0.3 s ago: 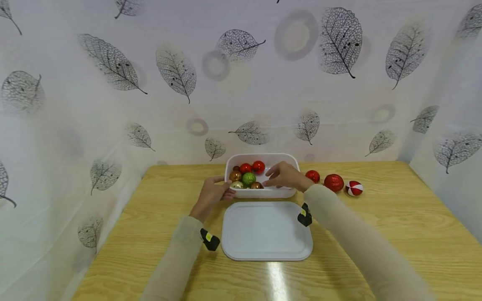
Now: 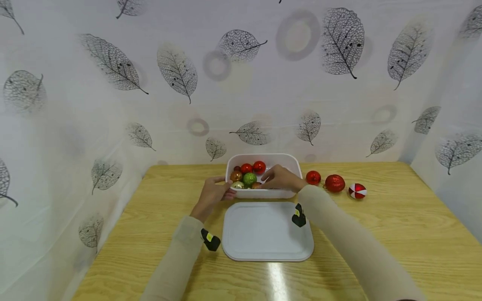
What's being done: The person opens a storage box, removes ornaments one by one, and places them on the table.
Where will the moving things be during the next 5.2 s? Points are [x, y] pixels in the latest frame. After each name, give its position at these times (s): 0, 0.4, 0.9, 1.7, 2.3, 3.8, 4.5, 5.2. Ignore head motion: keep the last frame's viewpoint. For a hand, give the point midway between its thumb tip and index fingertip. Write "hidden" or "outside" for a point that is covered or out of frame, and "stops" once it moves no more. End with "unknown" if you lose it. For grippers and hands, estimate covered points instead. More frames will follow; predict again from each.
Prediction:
shiny copper ball ornament: [257, 186] [256, 186] [256, 186] [265, 184] [274, 177] [326, 173] [322, 194] [321, 198]
right hand: [260, 185] [256, 187] [256, 187] [264, 182] [273, 175] [327, 172] [322, 193] [321, 197]

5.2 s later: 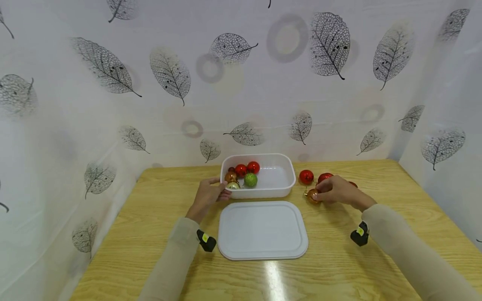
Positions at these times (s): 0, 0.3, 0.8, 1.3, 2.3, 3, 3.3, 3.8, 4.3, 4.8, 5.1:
green glitter ball ornament: [251, 180] [251, 180] [251, 180] [251, 180] [251, 180] [248, 180] [248, 179] [249, 179] [253, 174] [259, 168] [265, 166]
right hand: [313, 195] [316, 193] [315, 180] [295, 168] [256, 175] [252, 179] [250, 179] [250, 179] [253, 175] [258, 168] [265, 166]

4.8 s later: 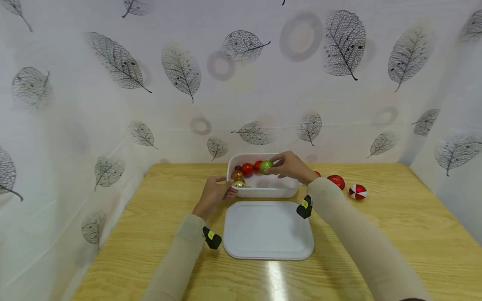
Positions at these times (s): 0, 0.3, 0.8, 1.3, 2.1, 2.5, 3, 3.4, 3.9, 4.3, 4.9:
green glitter ball ornament: [267, 167] [273, 165] [291, 164] [313, 168] [333, 186] [335, 191] [334, 197] stops
right hand: [266, 168] [273, 165] [291, 165] [312, 168] [335, 184] [336, 190] [336, 197] [335, 198] [338, 192] [333, 181] [304, 167]

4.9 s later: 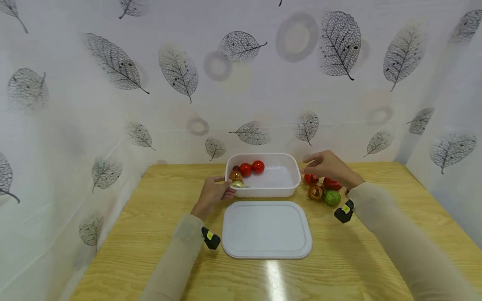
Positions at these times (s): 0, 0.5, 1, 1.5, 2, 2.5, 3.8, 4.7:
shiny gold ball ornament: [237, 185] [237, 185] [237, 185] [237, 185] [236, 184] [236, 184] [247, 177] [273, 164]
right hand: [301, 166] [270, 172] [250, 180] [242, 183] [238, 185] [237, 185] [247, 177] [275, 164]

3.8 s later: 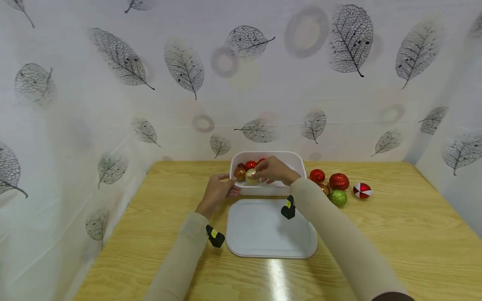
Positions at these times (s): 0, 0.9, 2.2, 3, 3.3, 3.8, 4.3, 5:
shiny gold ball ornament: [252, 175] [279, 163] [337, 174] [357, 193] [358, 198] [356, 204] [355, 206] [358, 202]
right hand: [252, 176] [280, 162] [339, 171] [361, 191] [360, 196] [359, 203] [359, 202] [357, 178]

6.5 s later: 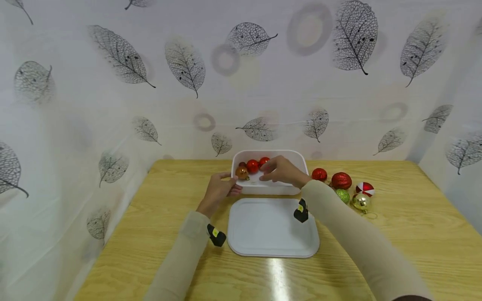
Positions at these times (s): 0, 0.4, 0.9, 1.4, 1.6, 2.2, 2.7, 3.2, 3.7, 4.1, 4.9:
shiny copper ball ornament: [242, 172] [242, 172] [241, 172] [241, 172] [241, 174] [241, 174] [241, 174] [248, 172] [256, 168] [266, 164] [293, 160]
right hand: [260, 175] [249, 176] [246, 174] [245, 174] [244, 175] [241, 175] [241, 176] [246, 174] [256, 168] [266, 164] [294, 160]

